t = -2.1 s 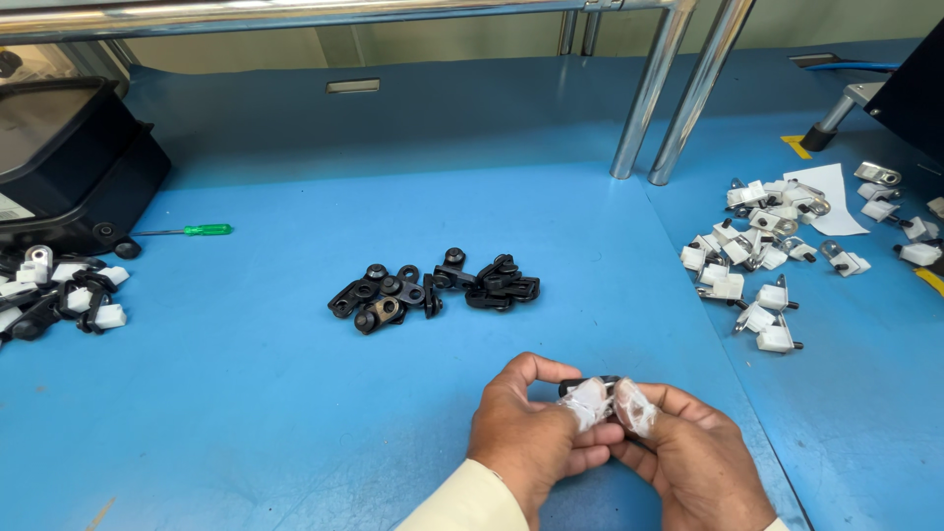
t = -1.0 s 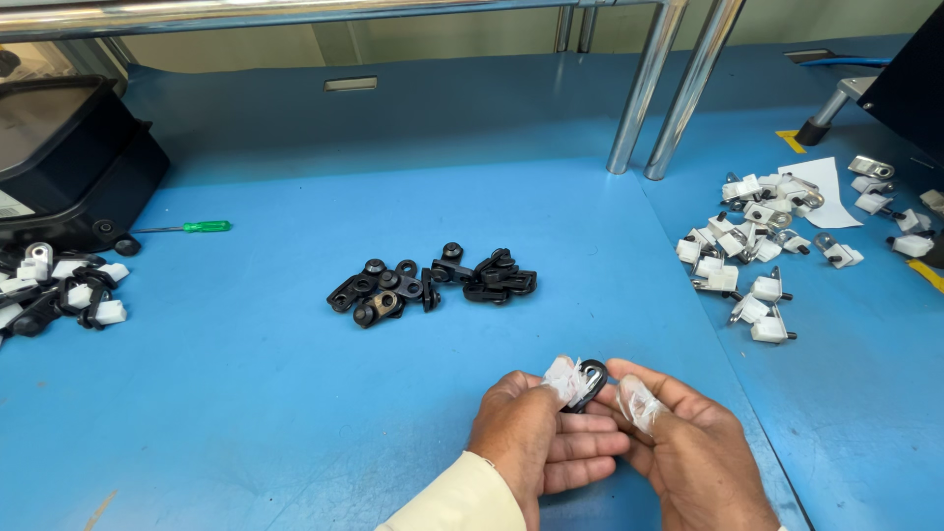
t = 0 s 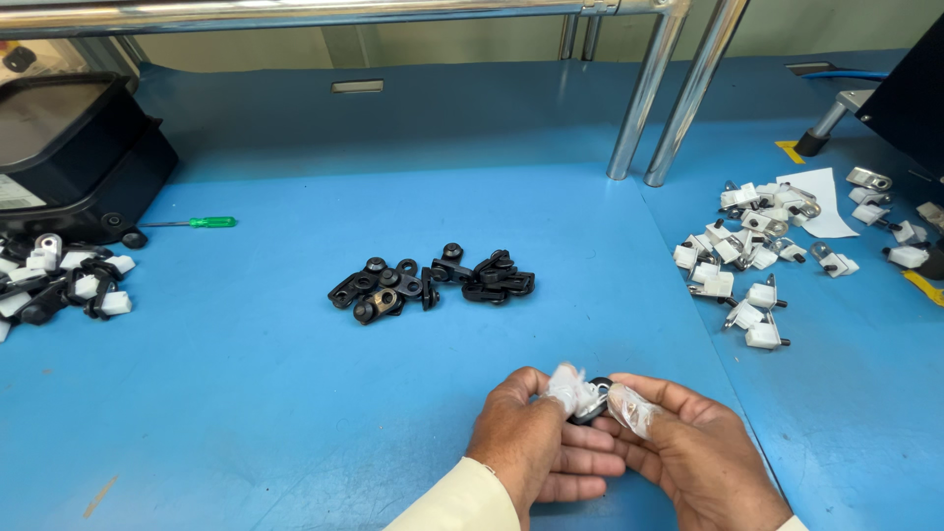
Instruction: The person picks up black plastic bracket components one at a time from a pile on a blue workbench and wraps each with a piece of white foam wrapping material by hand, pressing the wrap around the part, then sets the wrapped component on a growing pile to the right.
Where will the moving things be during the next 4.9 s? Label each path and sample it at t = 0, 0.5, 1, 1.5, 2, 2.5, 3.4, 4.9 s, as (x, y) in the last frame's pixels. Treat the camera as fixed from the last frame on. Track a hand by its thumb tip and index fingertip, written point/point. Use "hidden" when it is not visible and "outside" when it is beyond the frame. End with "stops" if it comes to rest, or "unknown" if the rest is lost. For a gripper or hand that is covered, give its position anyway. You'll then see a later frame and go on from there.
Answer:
black bracket with white block and metal tab: (588, 400) (580, 394) (549, 381) (483, 369) (148, 325) (125, 321) (67, 309) (67, 309)
black plastic bracket: (494, 265) (494, 265) (494, 265) (494, 265) (494, 265) (494, 265) (535, 338) (564, 403)
white block with metal tab: (763, 336) (763, 336) (763, 336) (763, 336) (763, 336) (763, 336) (763, 336) (653, 377)
left hand: (555, 400)/(575, 398) (569, 413)/(571, 384) (541, 399)/(542, 361) (500, 390)/(500, 345) (130, 337)/(135, 314) (97, 334)/(98, 291) (514, 361)/(533, 331) (554, 397)/(555, 367)
right hand: (631, 390)/(613, 390) (632, 391)/(620, 385) (619, 345)/(589, 366) (554, 351)/(545, 357) (508, 401)/(504, 395) (597, 278)/(590, 256) (588, 325)/(572, 305) (671, 406)/(675, 360)

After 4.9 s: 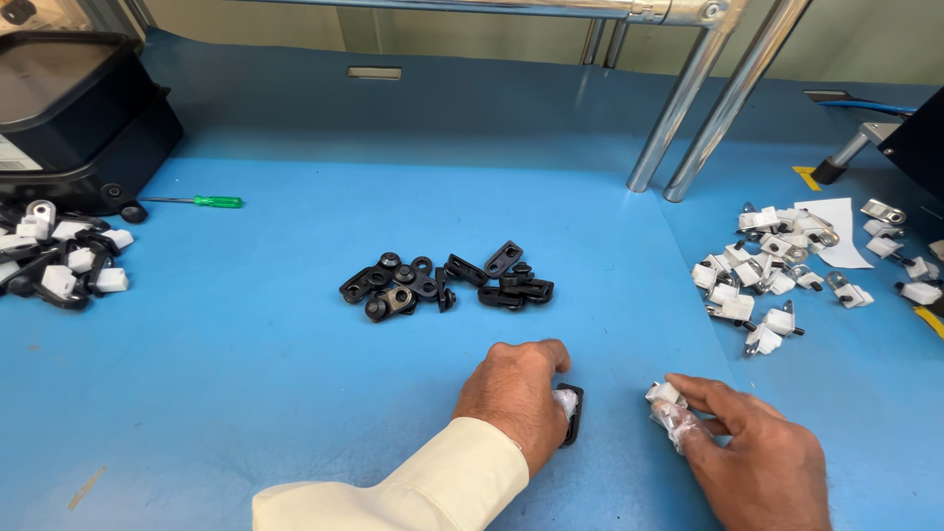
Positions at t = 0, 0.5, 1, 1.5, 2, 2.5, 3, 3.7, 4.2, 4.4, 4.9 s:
black plastic bracket: (569, 414) (608, 429) (614, 442) (603, 445) (602, 446) (594, 439) (588, 414) (580, 418) (576, 416) (579, 435) (576, 443)
white block with metal tab: (664, 395) (645, 393) (622, 407) (608, 425) (609, 419) (606, 414) (604, 416) (602, 412) (603, 413) (600, 411) (619, 421)
left hand: (558, 407)/(560, 377) (591, 404)/(576, 418) (589, 417)/(575, 427) (581, 417)/(578, 418) (589, 428)/(581, 414) (567, 429)/(571, 420) (584, 425)/(565, 421) (595, 451)/(559, 410) (561, 446)/(555, 418) (567, 414)/(565, 417) (565, 429)/(562, 412)
right hand: (671, 422)/(677, 377) (659, 425)/(654, 377) (621, 421)/(635, 392) (633, 454)/(612, 403) (617, 438)/(617, 405) (631, 429)/(614, 397) (609, 431)/(611, 403) (618, 414)/(604, 402) (617, 431)/(606, 398) (614, 440)/(613, 396) (634, 448)/(630, 412)

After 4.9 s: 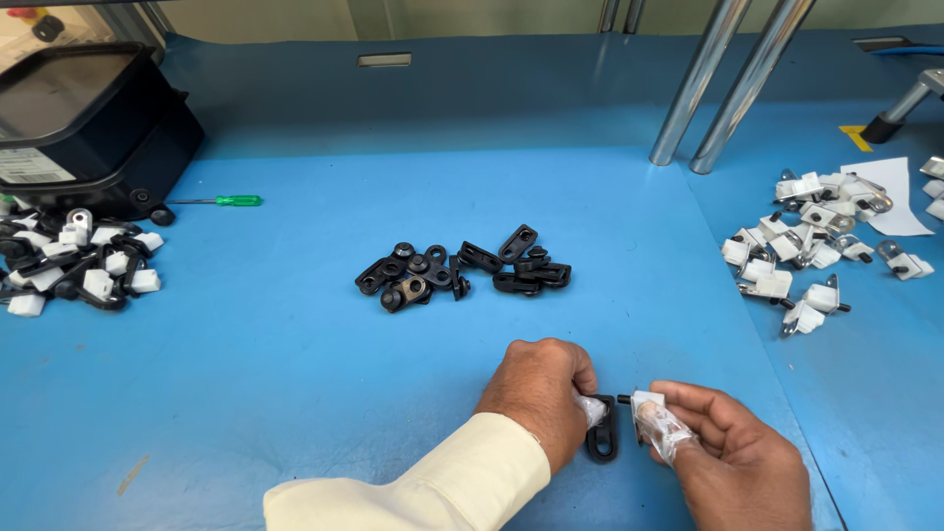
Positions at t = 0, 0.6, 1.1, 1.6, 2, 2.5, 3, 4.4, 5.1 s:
black plastic bracket: (602, 428) (616, 426) (605, 408) (603, 410) (601, 412) (598, 406) (603, 411) (578, 409) (575, 397)
white block with metal tab: (646, 406) (639, 410) (623, 416) (613, 401) (608, 393) (604, 386) (604, 388) (583, 390) (580, 391)
left hand: (590, 413)/(588, 396) (590, 404)/(585, 402) (595, 408)/(581, 403) (579, 420)/(576, 411) (580, 425)/(586, 392) (585, 421)/(578, 393) (570, 414)/(575, 390) (549, 395)/(555, 390) (561, 411)/(551, 401)
right hand: (665, 432)/(661, 395) (649, 439)/(658, 393) (654, 455)/(626, 392) (622, 430)/(626, 383) (629, 409)/(615, 379) (632, 402)/(612, 379) (633, 408)/(611, 379) (596, 413)/(585, 383) (588, 410)/(589, 382)

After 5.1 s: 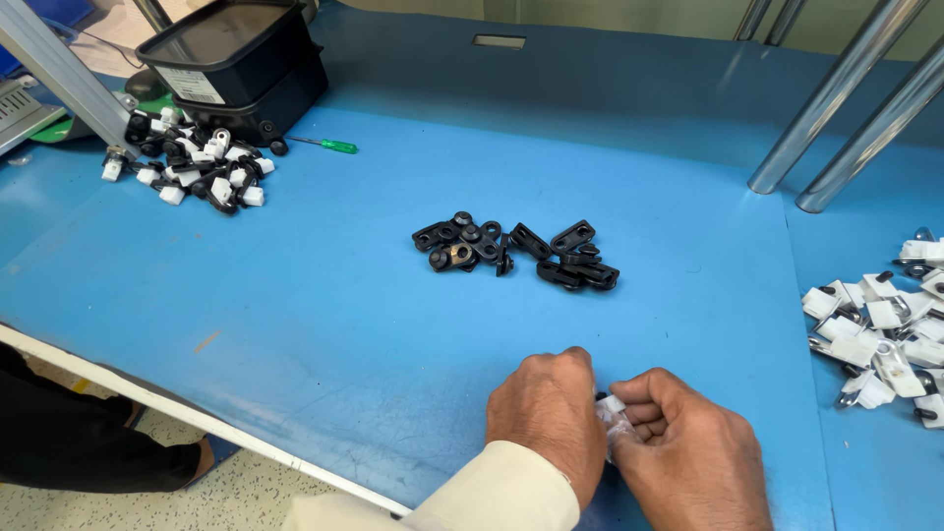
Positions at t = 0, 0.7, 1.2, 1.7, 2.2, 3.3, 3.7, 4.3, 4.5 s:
black plastic bracket: (600, 410) (599, 396) (597, 393) (603, 406) (598, 396) (574, 393) (608, 394) (622, 403) (610, 399)
white block with metal tab: (609, 407) (617, 390) (615, 387) (613, 388) (611, 388) (588, 390) (605, 381) (627, 392) (616, 387)
left hand: (581, 418)/(574, 406) (609, 422)/(582, 395) (601, 425)/(591, 421) (583, 413)/(582, 398) (607, 420)/(587, 421) (578, 426)/(556, 388) (601, 411)/(596, 361) (609, 425)/(619, 375) (597, 416)/(605, 371)
right hand: (612, 429)/(621, 401) (639, 388)/(623, 380) (639, 385)/(617, 377) (625, 379)/(611, 375) (627, 379)/(611, 375) (614, 381)/(600, 366) (639, 381)/(622, 407) (654, 398)/(630, 399) (649, 399)/(627, 401)

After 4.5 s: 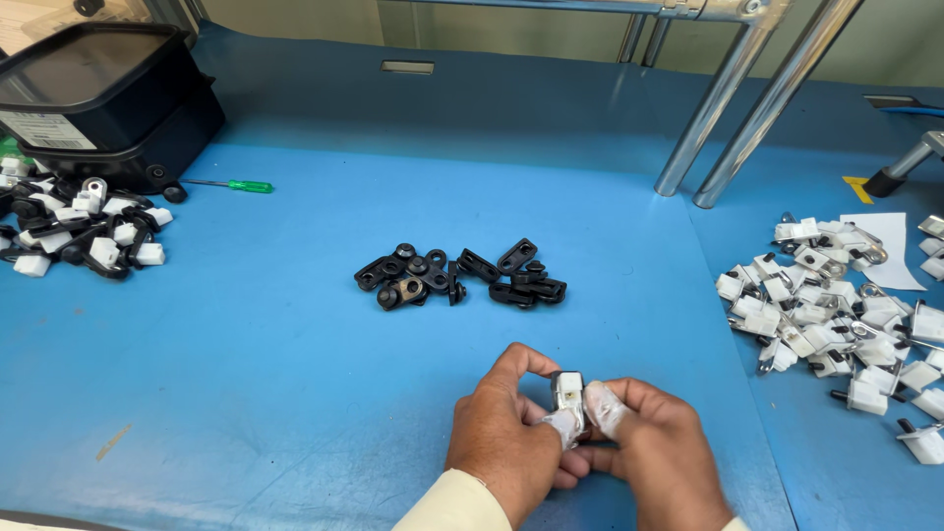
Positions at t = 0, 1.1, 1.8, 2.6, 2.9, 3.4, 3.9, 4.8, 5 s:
black plastic bracket: (566, 403) (562, 390) (582, 388) (613, 406) (595, 401) (601, 391) (603, 390) (612, 403) (614, 403)
white block with metal tab: (569, 391) (567, 383) (583, 379) (606, 404) (601, 401) (596, 389) (600, 390) (609, 403) (610, 401)
left hand: (559, 424)/(559, 378) (567, 406)/(553, 377) (587, 404)/(564, 372) (586, 402)/(597, 388) (595, 403)/(596, 383) (584, 382)/(592, 384) (578, 384)/(584, 380) (579, 409)/(598, 403) (596, 395)/(596, 406)
right hand: (599, 395)/(579, 401) (596, 391)/(573, 404) (614, 404)/(593, 404) (647, 387)/(613, 404) (633, 394)/(614, 400) (627, 388)/(605, 401) (650, 391)/(612, 400) (624, 412)/(605, 414) (637, 419)/(613, 421)

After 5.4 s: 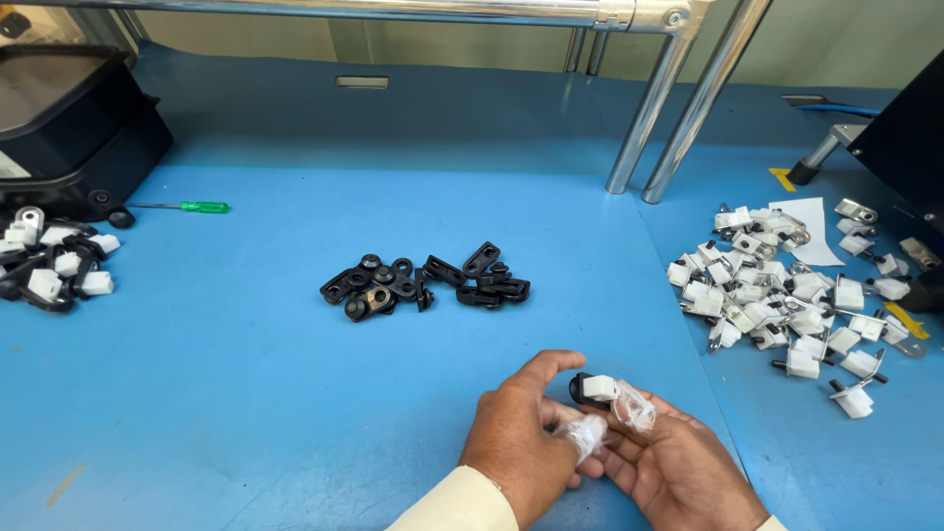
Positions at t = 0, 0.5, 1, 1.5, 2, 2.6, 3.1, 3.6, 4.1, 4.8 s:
black plastic bracket: (590, 391) (507, 377) (374, 356) (223, 332) (50, 304) stops
white block with metal tab: (599, 388) (506, 377) hidden hidden hidden (40, 297) stops
black plastic bracket: (494, 274) (494, 274) (494, 274) (507, 261) (568, 349) (569, 411) (571, 420) (574, 425) (580, 426) (605, 439)
white block with metal tab: (854, 401) (854, 401) (854, 401) (854, 401) (854, 401) (830, 398) (664, 399) (642, 392) (615, 400) (615, 411)
left hand: (590, 428)/(579, 368) (477, 405)/(493, 361) unknown
right hand: (624, 394)/(598, 395) (554, 383)/(543, 375) (565, 370)/(552, 351) (513, 238)/(520, 234) (657, 331)/(643, 314) (859, 433)/(844, 379) (697, 422)/(686, 371) (658, 422)/(655, 369) (616, 410)/(625, 374) (619, 439)/(622, 397)

